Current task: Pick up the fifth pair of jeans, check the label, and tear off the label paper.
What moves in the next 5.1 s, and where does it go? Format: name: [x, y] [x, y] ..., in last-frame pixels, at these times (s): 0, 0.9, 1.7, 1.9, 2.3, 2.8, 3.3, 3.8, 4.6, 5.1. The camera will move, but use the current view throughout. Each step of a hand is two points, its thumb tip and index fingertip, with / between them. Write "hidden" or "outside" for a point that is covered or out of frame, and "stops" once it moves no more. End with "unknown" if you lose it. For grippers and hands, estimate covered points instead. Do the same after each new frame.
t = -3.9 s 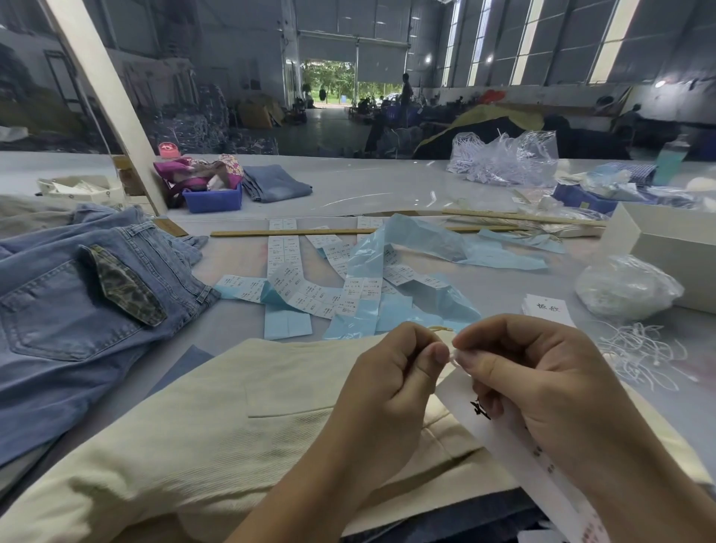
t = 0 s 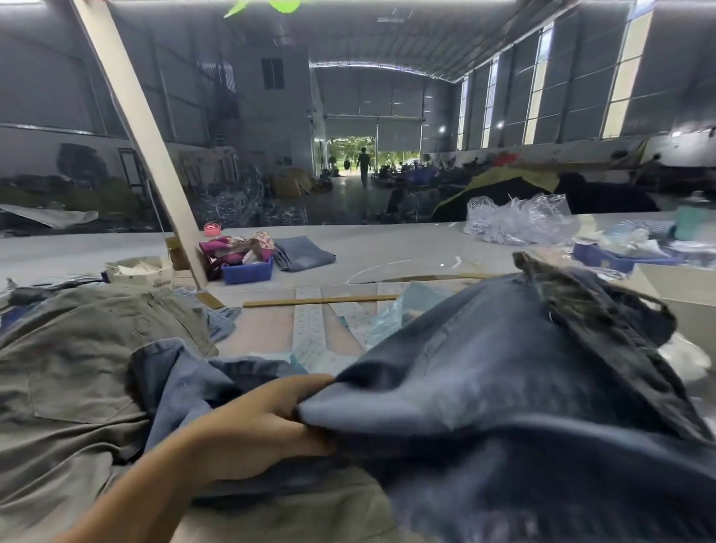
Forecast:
blue jeans with camouflage pocket flaps: hidden [211, 365] [181, 455] [239, 475] [250, 505] [244, 497] [206, 508] [175, 524] [251, 495] [226, 509]

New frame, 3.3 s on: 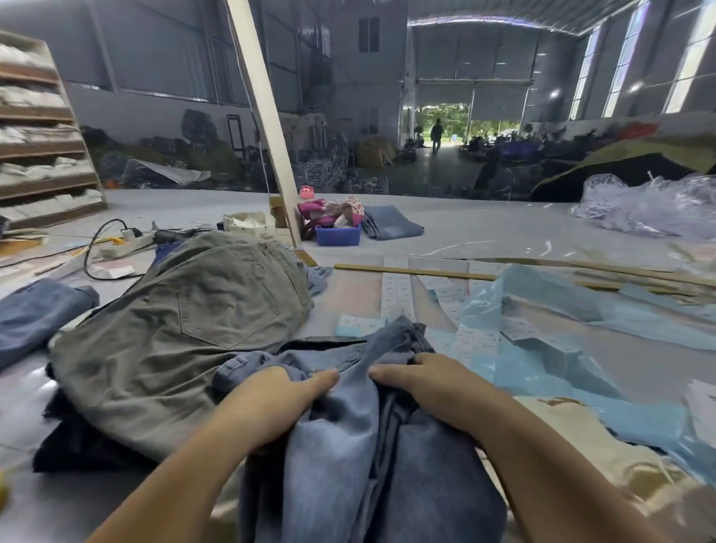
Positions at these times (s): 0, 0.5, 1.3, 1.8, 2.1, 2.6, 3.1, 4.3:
blue jeans with camouflage pocket flaps: [358, 442] [342, 452] [369, 440] [348, 448] [362, 403] [482, 440] [461, 402] [410, 432]
left hand: [337, 369]/[303, 419] [351, 331]/[324, 330] [333, 364]/[318, 356] [366, 418]/[348, 380] [389, 339]/[395, 299] [528, 504]/[519, 378] [365, 381]/[388, 347] [407, 393]/[400, 374]
right hand: [361, 369]/[373, 376] [379, 405]/[390, 382] [427, 419]/[426, 427] [389, 451]/[376, 434] [474, 341]/[452, 371] [527, 386]/[503, 371] [611, 365]/outside [433, 357]/[442, 325]

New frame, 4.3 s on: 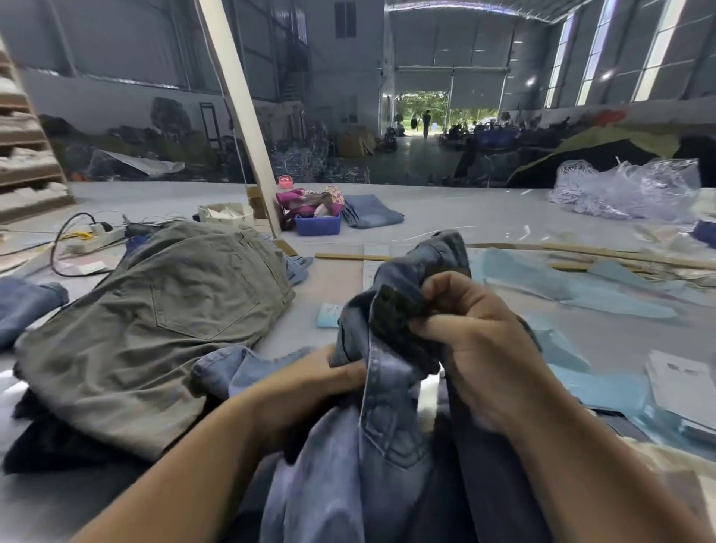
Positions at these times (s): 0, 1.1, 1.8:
blue jeans with camouflage pocket flaps: [386, 409] [372, 376] [401, 401]
left hand: [384, 372]/[378, 356] [350, 291]/[359, 281] [411, 387]/[374, 337]
right hand: [405, 334]/[413, 302] [404, 309]/[374, 321] [377, 376]/[421, 257]

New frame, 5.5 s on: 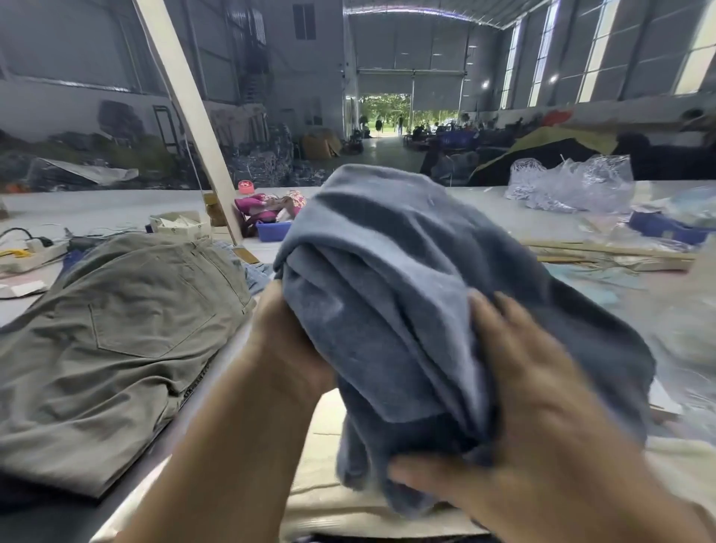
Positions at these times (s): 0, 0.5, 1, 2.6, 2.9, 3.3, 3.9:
blue jeans with camouflage pocket flaps: [414, 313] [329, 360] [312, 388] [300, 353] [274, 327] [311, 319] [372, 336]
right hand: [373, 490]/[439, 258] [387, 395]/[344, 320] [318, 424]/[325, 305] [386, 370]/[421, 300] [426, 327]/[415, 302] [474, 306]/[447, 299] [382, 307]/[387, 244]

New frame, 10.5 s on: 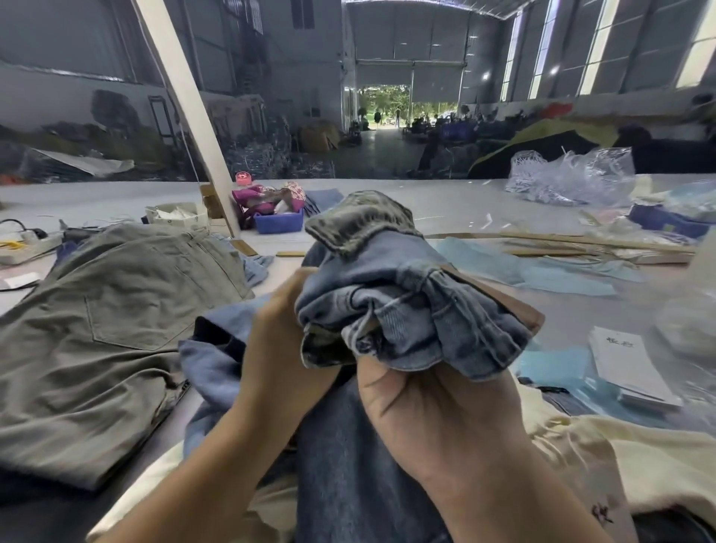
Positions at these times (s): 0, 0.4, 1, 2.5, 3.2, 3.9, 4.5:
blue jeans with camouflage pocket flaps: hidden hidden hidden [389, 402] [394, 412] [353, 415] [425, 441]

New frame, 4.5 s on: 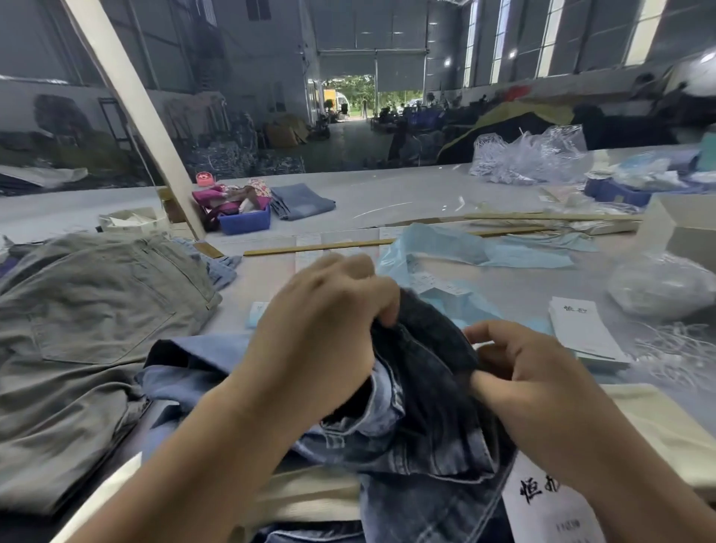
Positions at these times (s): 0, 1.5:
blue jeans with camouflage pocket flaps: [380, 420] [342, 399]
left hand: [345, 313]/[383, 316] [356, 414]/[326, 412]
right hand: [466, 376]/[439, 351] [422, 357]/[418, 355]

